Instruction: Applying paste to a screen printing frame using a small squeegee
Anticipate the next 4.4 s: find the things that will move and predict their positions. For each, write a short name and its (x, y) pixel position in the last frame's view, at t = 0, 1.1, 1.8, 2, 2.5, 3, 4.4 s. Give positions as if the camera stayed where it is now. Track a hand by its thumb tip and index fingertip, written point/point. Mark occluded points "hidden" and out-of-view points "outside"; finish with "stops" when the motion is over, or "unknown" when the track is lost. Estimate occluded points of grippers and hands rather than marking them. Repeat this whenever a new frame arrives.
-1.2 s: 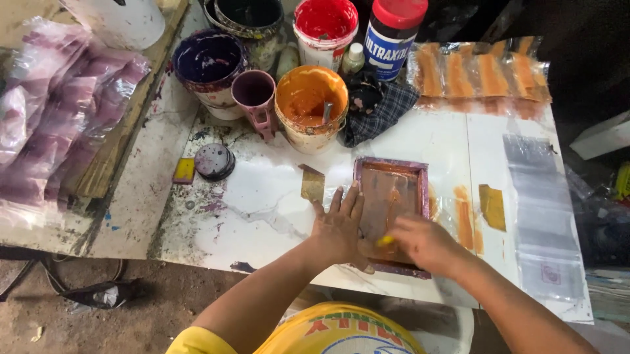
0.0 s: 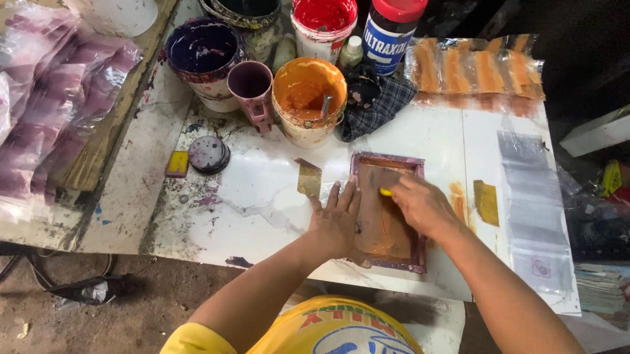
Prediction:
small yellow squeegee: (387, 193) (387, 182) (383, 176) (387, 213) (392, 186) (374, 213) (384, 164)
right hand: (393, 196)/(397, 202) (389, 191)/(392, 190) (389, 178)/(388, 180) (396, 217)/(396, 216) (390, 195)/(395, 195) (383, 213)/(380, 221) (392, 167)/(390, 167)

